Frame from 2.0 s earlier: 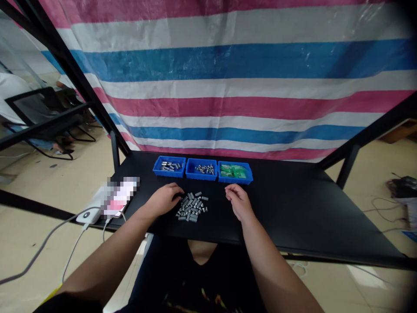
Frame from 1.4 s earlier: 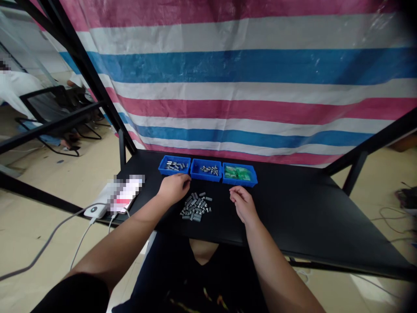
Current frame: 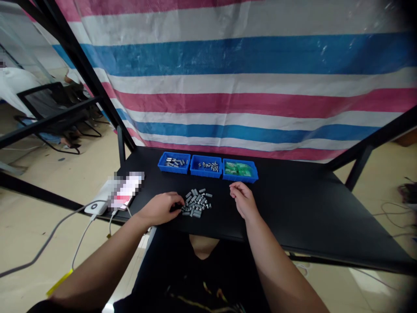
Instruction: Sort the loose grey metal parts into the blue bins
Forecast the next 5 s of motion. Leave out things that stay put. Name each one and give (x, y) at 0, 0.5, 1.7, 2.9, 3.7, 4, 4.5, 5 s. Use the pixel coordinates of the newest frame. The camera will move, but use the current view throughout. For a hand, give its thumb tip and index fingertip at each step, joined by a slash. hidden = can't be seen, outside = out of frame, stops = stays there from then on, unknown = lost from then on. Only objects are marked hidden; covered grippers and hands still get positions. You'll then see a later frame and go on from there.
left hand: (178, 210)/(184, 206) (175, 206)/(180, 207) (178, 196)/(184, 193) (185, 197)/(189, 193) (194, 193)/(193, 189) (186, 186)/(188, 183) (192, 195)/(193, 190) (180, 164)/(180, 160)

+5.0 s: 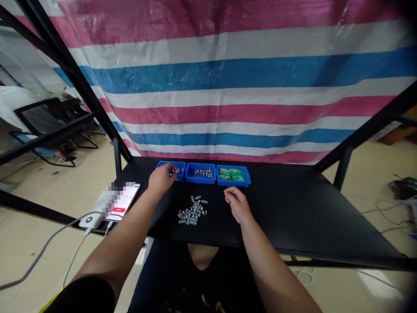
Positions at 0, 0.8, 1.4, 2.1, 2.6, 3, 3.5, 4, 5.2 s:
grey metal sleeve: (204, 202) (204, 202) (204, 202) (204, 202) (204, 202) (204, 202) (192, 192) hidden hidden
left hand: (175, 173)/(175, 169) (164, 189)/(162, 189) (182, 189)/(189, 182) (175, 172)/(174, 166) (195, 197)/(200, 195) (169, 174)/(171, 169) (167, 210)/(170, 209) stops
right hand: (225, 193)/(225, 194) (225, 193)/(225, 193) (225, 193)/(225, 193) (225, 193)/(225, 193) (226, 193)/(225, 193) (212, 202)/(211, 198) (194, 193)/(193, 193) (201, 203)/(197, 205) (206, 182)/(204, 180)

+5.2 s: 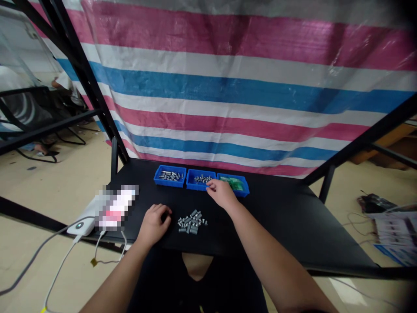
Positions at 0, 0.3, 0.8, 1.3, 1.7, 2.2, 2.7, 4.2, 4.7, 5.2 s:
right hand: (208, 190)/(206, 187) (207, 229)/(207, 223) (203, 211)/(204, 207) (204, 226)/(202, 222) (205, 197)/(204, 189) (205, 228)/(201, 226) (204, 200)/(202, 196) (206, 211)/(200, 208) (207, 215)/(203, 215) (207, 220)/(204, 220)

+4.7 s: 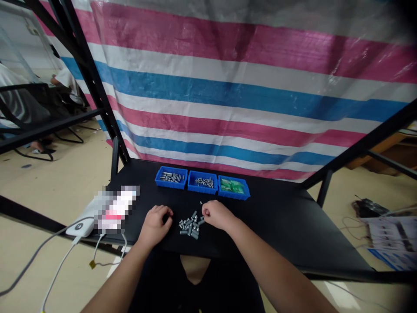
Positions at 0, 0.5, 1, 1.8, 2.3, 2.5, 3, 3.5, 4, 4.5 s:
grey metal sleeve: hidden hidden hidden (199, 223) (201, 207) hidden hidden hidden hidden hidden
grey metal sleeve: hidden (194, 214) (194, 214) (194, 214) (194, 214) (194, 214) (194, 214) (206, 216) hidden hidden
right hand: (208, 217)/(204, 217) (208, 222)/(205, 222) (198, 200)/(196, 196) (203, 207)/(203, 204) (207, 212)/(203, 210) (210, 217)/(207, 216) (197, 201)/(192, 200) (213, 216)/(207, 217) (199, 206)/(195, 205) (205, 198)/(201, 195)

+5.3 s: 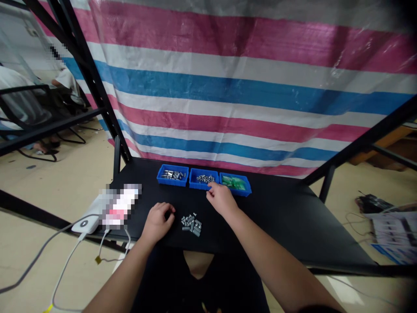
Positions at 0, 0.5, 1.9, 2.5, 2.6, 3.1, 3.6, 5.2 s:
right hand: (209, 193)/(206, 188) (205, 226)/(198, 223) (202, 227)/(200, 225) (195, 202)/(192, 199) (196, 209)/(192, 206) (208, 222)/(204, 220) (207, 221)/(204, 218) (178, 177)/(178, 173)

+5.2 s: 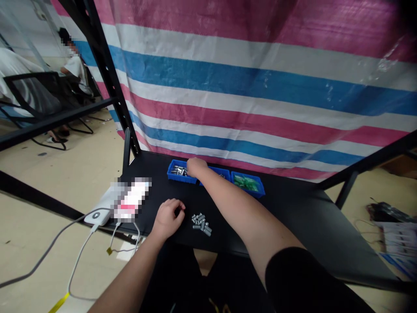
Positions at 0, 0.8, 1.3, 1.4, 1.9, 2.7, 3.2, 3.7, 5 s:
grey metal sleeve: (207, 233) (207, 233) (207, 233) (207, 233) (212, 222) (214, 221) (214, 223) hidden hidden
grey metal sleeve: (208, 230) (208, 230) (208, 230) (208, 230) (212, 219) (206, 183) hidden hidden hidden
right hand: (189, 174)/(188, 169) (208, 224)/(207, 224) (217, 198)/(215, 192) (214, 215)/(213, 212) (216, 225)/(215, 222) (204, 187)/(204, 183) (215, 225)/(212, 222) (207, 212)/(204, 211) (204, 225)/(201, 225)

